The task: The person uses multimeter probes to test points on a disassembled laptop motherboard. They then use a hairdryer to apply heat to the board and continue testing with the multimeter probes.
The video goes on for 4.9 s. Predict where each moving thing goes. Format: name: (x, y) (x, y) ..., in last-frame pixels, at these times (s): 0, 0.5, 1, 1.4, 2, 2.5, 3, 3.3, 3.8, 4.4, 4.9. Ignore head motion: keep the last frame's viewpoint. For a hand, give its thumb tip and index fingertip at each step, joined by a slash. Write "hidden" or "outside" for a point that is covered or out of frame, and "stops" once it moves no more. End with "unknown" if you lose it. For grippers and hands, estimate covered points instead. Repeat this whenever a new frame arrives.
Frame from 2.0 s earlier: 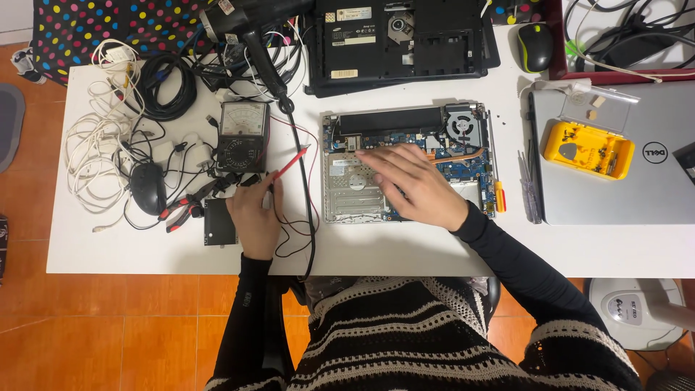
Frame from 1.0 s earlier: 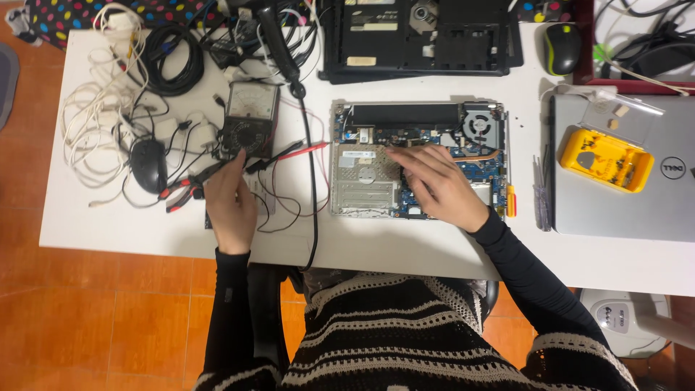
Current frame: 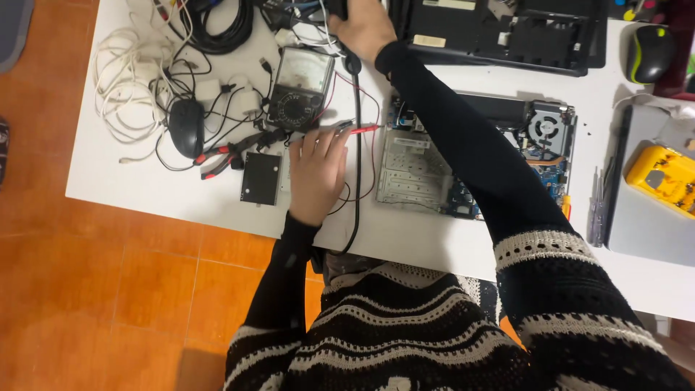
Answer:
black hair dryer: (338, 9) outside (447, 39) (631, 124) (523, 185) (520, 173) (544, 170) (532, 179) (535, 178) (524, 179) (525, 180)
red multimeter probe: (361, 130) (339, 121) (339, 124) (334, 157) hidden hidden hidden hidden hidden hidden hidden
left hand: (346, 150)/(348, 128) (330, 136)/(329, 127) (338, 138)/(329, 127) (433, 145)/(428, 104) (426, 135)/(425, 115) stops
right hand: (329, 19)/outside (332, 4)/outside (410, 11)/(421, 18) (585, 186)/(589, 189) (512, 227)/(513, 215) (497, 211)/(503, 201) (507, 216)/(505, 222) (499, 225)/(498, 222) (500, 223)/(500, 222) (490, 223)/(492, 218) (491, 223)/(493, 217)

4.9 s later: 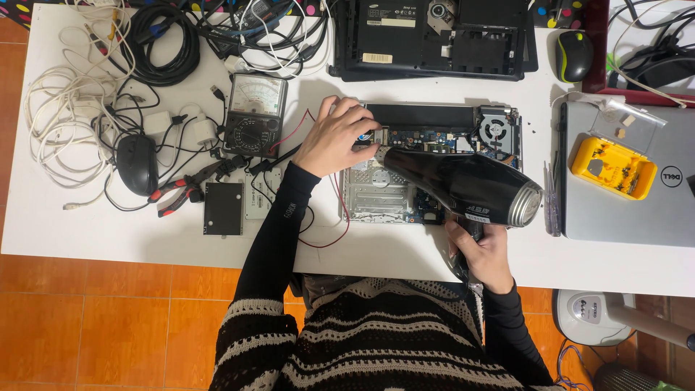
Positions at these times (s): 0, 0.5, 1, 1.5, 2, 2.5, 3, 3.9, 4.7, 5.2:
black hair dryer: (470, 187) (471, 187) (465, 189) (467, 189) (467, 188) (469, 188) (461, 180) (472, 182) (491, 186) (488, 185)
right hand: (450, 227)/(452, 221) (451, 227)/(454, 218) (447, 230)/(448, 219) (448, 229)/(450, 220) (446, 228)/(448, 224) (449, 228)/(450, 222) (445, 223)/(446, 211) (448, 221)/(452, 208) (466, 227)/(469, 221) (464, 225)/(465, 224)

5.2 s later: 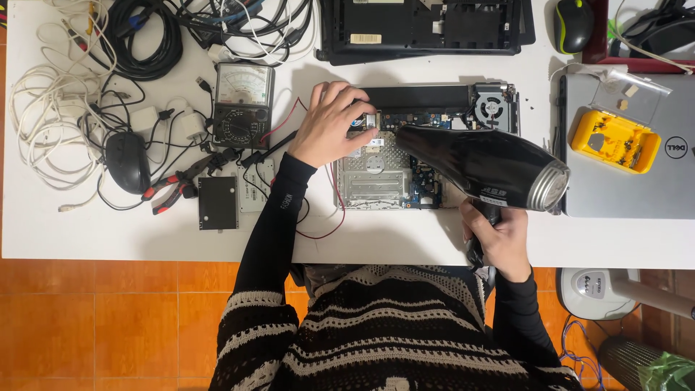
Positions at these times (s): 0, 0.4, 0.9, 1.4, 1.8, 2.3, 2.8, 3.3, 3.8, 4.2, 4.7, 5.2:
black hair dryer: (490, 166) (490, 166) (462, 157) (461, 157) (455, 159) (506, 168) (486, 167) (492, 172) (539, 184) (541, 186) (531, 199) (550, 205)
left hand: (376, 133)/(368, 116) (376, 133)/(367, 116) (369, 135)/(365, 116) (366, 135)/(362, 117) (367, 136)/(362, 119) (378, 136)/(372, 112) (390, 139)/(390, 115) (393, 136)/(389, 115) (402, 145)/(397, 105) (411, 170)/(411, 120) (413, 172)/(408, 123) (414, 180)/(410, 117)
right hand: (465, 209)/(466, 207) (464, 209)/(467, 205) (445, 204)/(446, 199) (444, 204)/(446, 196) (440, 205)/(441, 196) (479, 212)/(478, 213) (465, 208)/(469, 197) (468, 212)/(471, 204) (504, 218)/(504, 212) (507, 215)/(513, 213) (497, 225)/(510, 212) (508, 232)/(524, 214)

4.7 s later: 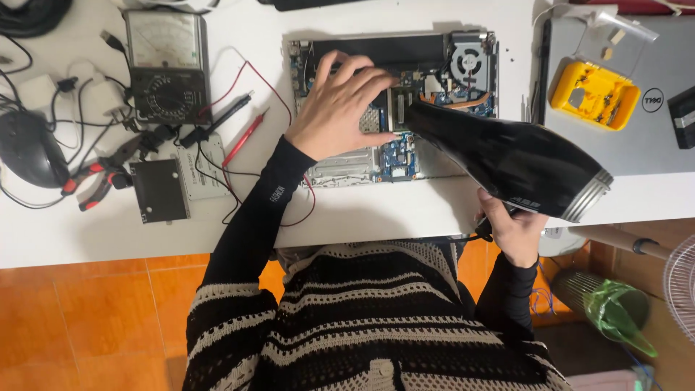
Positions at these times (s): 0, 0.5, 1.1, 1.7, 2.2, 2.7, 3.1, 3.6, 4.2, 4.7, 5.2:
black hair dryer: (519, 163) (540, 171) (554, 151) (533, 149) (571, 149) (547, 151) (561, 148) (554, 141) (560, 139) (566, 141) (575, 140)
left hand: (393, 138)/(386, 80) (394, 147)/(388, 74) (396, 175)/(410, 84) (403, 167)/(407, 80) (442, 93)/(470, 17) (438, 71)/(472, 17) (438, 76)/(467, 23) (440, 91)/(458, 20) (424, 54)/(449, 17) (426, 54)/(443, 20) (424, 56)/(444, 22)
right hand: (483, 192)/(497, 177) (494, 200)/(512, 180) (522, 186)/(528, 186) (508, 184)/(515, 176) (531, 172)/(557, 155) (512, 177)/(528, 165) (520, 169)/(545, 156) (517, 169)/(541, 155) (521, 165)/(544, 155) (524, 165)/(550, 154) (528, 163)/(551, 156)

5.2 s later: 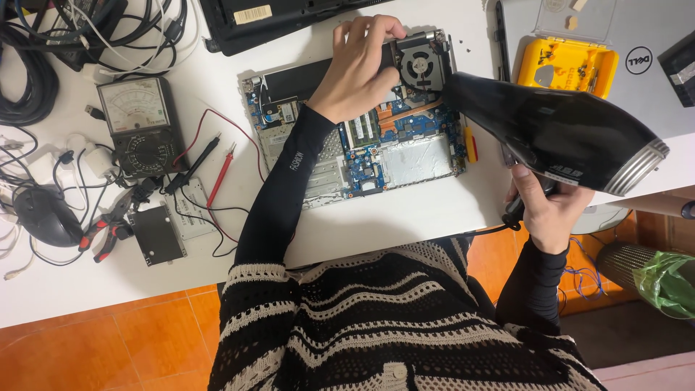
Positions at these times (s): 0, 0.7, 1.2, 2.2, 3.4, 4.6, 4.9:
black hair dryer: (565, 134) (572, 129) (589, 124) (569, 123) (535, 145) (49, 119) (2, 102)
red multimeter probe: (220, 178) (220, 178) (220, 178) (220, 178) (220, 178) (182, 164) (152, 196)
black multimeter probe: (198, 162) (198, 162) (198, 162) (198, 162) (198, 162) (163, 145) (121, 185)
left hand: (385, 74)/(397, 38) (408, 110)/(410, 47) (402, 106)/(407, 46) (407, 106)/(415, 32) (407, 120)/(415, 42) (184, 168)/(156, 152) (156, 215)/(136, 163)
right hand: (517, 166)/(541, 154) (527, 165)/(545, 159) (535, 160)/(535, 180) (519, 154)/(519, 169) (506, 176)/(513, 169) (124, 128)/(46, 59) (71, 118)/outside

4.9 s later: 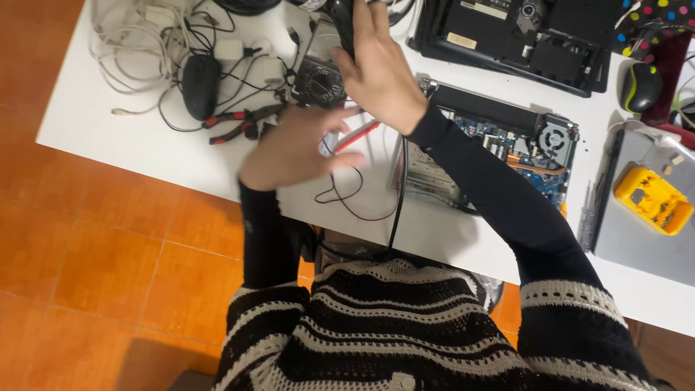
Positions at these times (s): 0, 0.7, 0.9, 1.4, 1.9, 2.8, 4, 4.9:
black hair dryer: (343, 20) outside outside (378, 5) outside stops
red multimeter probe: (356, 136) (364, 133) (364, 135) (362, 119) (393, 146) (521, 162) (526, 159) (544, 153)
black multimeter probe: (343, 115) (361, 116) (361, 117) (360, 112) (381, 143) (506, 151) (512, 209) (560, 193)
left hand: (361, 149)/(355, 108) (358, 152)/(355, 122) (355, 144)/(355, 122) (340, 134)/(350, 112) (361, 148)/(387, 131) (525, 176)/(520, 158) (503, 220)/(512, 199) (485, 250)/(495, 250)
right hand: (337, 54)/outside (397, 2)/outside outside (368, 3)/outside (424, 138)/(415, 111) (527, 179)/(526, 158) (521, 175)/(532, 150) (541, 192)/(546, 152)

